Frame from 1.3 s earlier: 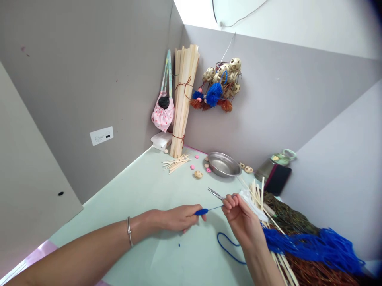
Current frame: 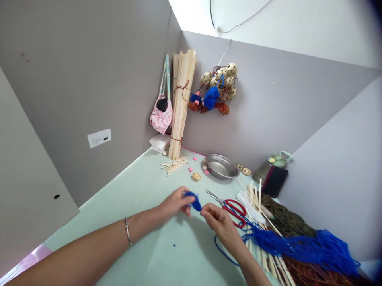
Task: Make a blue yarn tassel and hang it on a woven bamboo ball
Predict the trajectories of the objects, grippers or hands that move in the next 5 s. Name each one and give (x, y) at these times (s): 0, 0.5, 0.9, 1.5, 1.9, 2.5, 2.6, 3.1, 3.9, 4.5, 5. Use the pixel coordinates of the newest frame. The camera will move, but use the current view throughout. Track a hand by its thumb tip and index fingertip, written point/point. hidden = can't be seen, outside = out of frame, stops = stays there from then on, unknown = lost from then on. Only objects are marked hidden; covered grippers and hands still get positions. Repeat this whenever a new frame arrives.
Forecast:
blue yarn tassel: (193, 201) (197, 200) (184, 183) (188, 186) (185, 184) (191, 193) (191, 192) (191, 190) (194, 193) (196, 199) (193, 193)
red-handled scissors: (229, 206) (229, 206) (229, 206) (225, 205) (227, 207) (208, 223) (208, 223) (208, 219) (209, 218) (209, 223) (209, 218)
left hand: (193, 195)/(189, 195) (203, 206)/(204, 220) (190, 188)/(192, 193) (191, 191)/(188, 199) (187, 188)/(186, 195) (193, 199)/(189, 208) (192, 200)/(188, 208) (193, 193)/(189, 204) (193, 194)/(190, 201) (197, 200)/(195, 207) (195, 193)/(192, 201)
right hand: (202, 209)/(204, 216) (200, 209)/(200, 215) (200, 215)/(197, 218) (232, 211)/(227, 201) (222, 206)/(226, 188) (200, 221)/(195, 205) (200, 221)/(193, 207) (199, 216)/(194, 205) (200, 214)/(195, 208) (200, 221)/(193, 210) (199, 215)/(194, 208)

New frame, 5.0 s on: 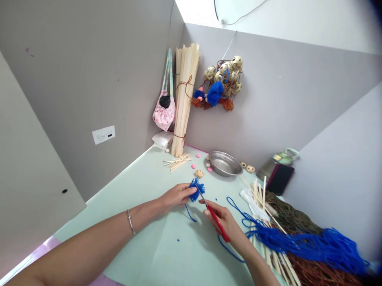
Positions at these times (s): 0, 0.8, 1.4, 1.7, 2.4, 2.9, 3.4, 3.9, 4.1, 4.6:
blue yarn tassel: (196, 189) (194, 197) (194, 198) (192, 199) (185, 188) (186, 198) (191, 195) (188, 186) (189, 188) (191, 192)
red-handled scissors: (213, 214) (214, 213) (216, 218) (215, 220) (219, 203) (226, 203) (219, 202) (217, 208) (210, 208) (208, 216)
left hand: (199, 189)/(195, 197) (198, 190)/(191, 198) (199, 195)/(198, 202) (199, 198)/(197, 204) (193, 179)/(192, 193) (196, 192)/(193, 203) (195, 200)/(196, 202) (193, 186)/(194, 190) (194, 188)/(194, 194) (195, 194)/(193, 199)
right hand: (203, 211)/(198, 204) (204, 211)/(197, 205) (205, 215)/(197, 209) (203, 216)/(196, 210) (221, 205)/(221, 194) (205, 201)/(200, 200) (227, 211)/(226, 200) (211, 207)/(209, 195) (205, 212)/(204, 197) (199, 214)/(196, 203)

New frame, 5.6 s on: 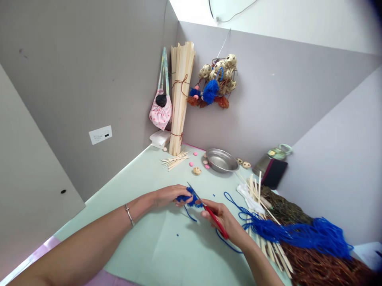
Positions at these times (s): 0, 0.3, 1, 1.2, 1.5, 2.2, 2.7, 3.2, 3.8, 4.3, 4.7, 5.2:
blue yarn tassel: (187, 195) (180, 192) (176, 180) (175, 174) (179, 172) (187, 178) (198, 190) (201, 172) (242, 178) (234, 172) (221, 166) (218, 167)
red-handled scissors: (211, 213) (215, 201) stops
woven bamboo ball: (196, 171) (196, 171) (196, 171) (196, 171) (196, 171) (196, 171) (196, 171) (196, 171) (198, 170) (203, 160) (207, 158) (209, 161)
left hand: (193, 195)/(187, 203) (187, 194)/(180, 201) (182, 180)/(177, 187) (180, 171)/(180, 179) (174, 162)/(185, 171) (187, 183)/(194, 184) (199, 198)/(204, 201) (207, 177)/(210, 178) (205, 169)/(206, 164) (207, 158)/(209, 152) (212, 155)/(212, 148) (215, 158)/(215, 150)
right hand: (201, 211)/(193, 204) (216, 204)/(211, 194) (208, 186)/(204, 188) (188, 199)/(187, 191) (189, 199)/(188, 203) unknown

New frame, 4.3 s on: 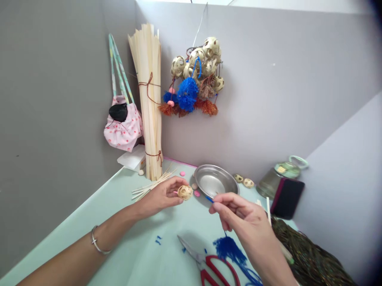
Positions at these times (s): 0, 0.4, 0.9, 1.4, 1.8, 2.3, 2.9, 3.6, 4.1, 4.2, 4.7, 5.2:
blue yarn tassel: (227, 248) (205, 226) (199, 225) (212, 220) (224, 267) hidden outside outside outside (219, 285) (221, 268) (208, 244)
woven bamboo ball: (185, 192) (189, 193) (191, 199) (192, 193) (194, 191) (189, 203) (193, 209) (195, 215) (196, 218) (195, 216) (196, 216) (192, 211)
left hand: (185, 202)/(189, 187) (188, 206)/(190, 187) (193, 208)/(194, 193) (192, 207)/(192, 187) (185, 201)/(196, 194) (173, 210)/(192, 213) (190, 243)/(189, 201) (186, 246)/(184, 232) (196, 245)/(192, 208) (195, 237)/(193, 206) (194, 230)/(195, 205) (187, 222)/(190, 200)
right hand: (213, 202)/(211, 204) (204, 204)/(204, 209) (198, 204)/(196, 208) (211, 198)/(209, 202) (243, 226)/(238, 219) outside/(281, 285) (222, 250)/(216, 253) (221, 268)/(211, 265) (222, 245)/(212, 243) (226, 240)/(220, 245) (228, 233)/(223, 238) (214, 225)/(208, 228)

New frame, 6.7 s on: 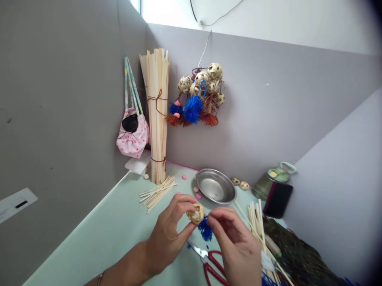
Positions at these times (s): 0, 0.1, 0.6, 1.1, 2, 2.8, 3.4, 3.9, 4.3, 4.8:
blue yarn tassel: (205, 229) (207, 231) (203, 234) (199, 236) (201, 230) (210, 225) (190, 244) (193, 228) (187, 230) (178, 230)
woven bamboo ball: (195, 213) (196, 214) (198, 217) (198, 218) (201, 215) (201, 210) (196, 207) (197, 205) (194, 203) (188, 199)
right hand: (212, 218)/(212, 218) (213, 219)/(214, 219) (209, 218)/(211, 218) (205, 219)/(205, 211) (204, 220)/(206, 207) (203, 219)/(207, 206) (202, 214)/(203, 206) (202, 213)/(203, 205) (216, 200)/(210, 194) (166, 194)/(167, 192)

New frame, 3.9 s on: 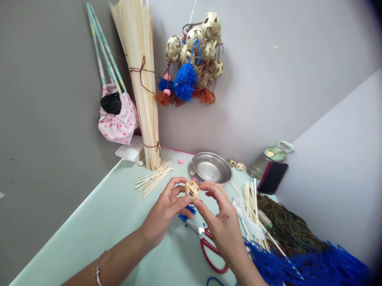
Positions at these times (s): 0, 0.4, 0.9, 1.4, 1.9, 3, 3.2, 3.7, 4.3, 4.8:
blue yarn tassel: (187, 213) (181, 215) (171, 218) (172, 216) (169, 207) (167, 210) (169, 211) (164, 209) (166, 207) (165, 202)
woven bamboo ball: (192, 190) (188, 188) (181, 185) (181, 185) (178, 181) stops
thin bamboo strip: hidden hidden hidden hidden (208, 164) (217, 173) (219, 174) (211, 179) (227, 178) (235, 204)
left hand: (192, 195)/(190, 183) (190, 192)/(186, 181) (183, 190)/(180, 176) (183, 193)/(179, 177) (180, 187)/(176, 174) (178, 183)/(175, 175) (179, 184)/(176, 177) (177, 183)/(173, 176) (179, 184)/(173, 176) (180, 187)/(173, 177)
right hand: (198, 198)/(199, 189) (212, 183)/(206, 178) (160, 180)/(161, 179) (176, 173)/(176, 172) (202, 176)/(196, 179) (186, 190)/(184, 194) (186, 190)/(185, 192) (186, 193)/(183, 193) (194, 188)/(189, 193) (202, 194)/(194, 193)

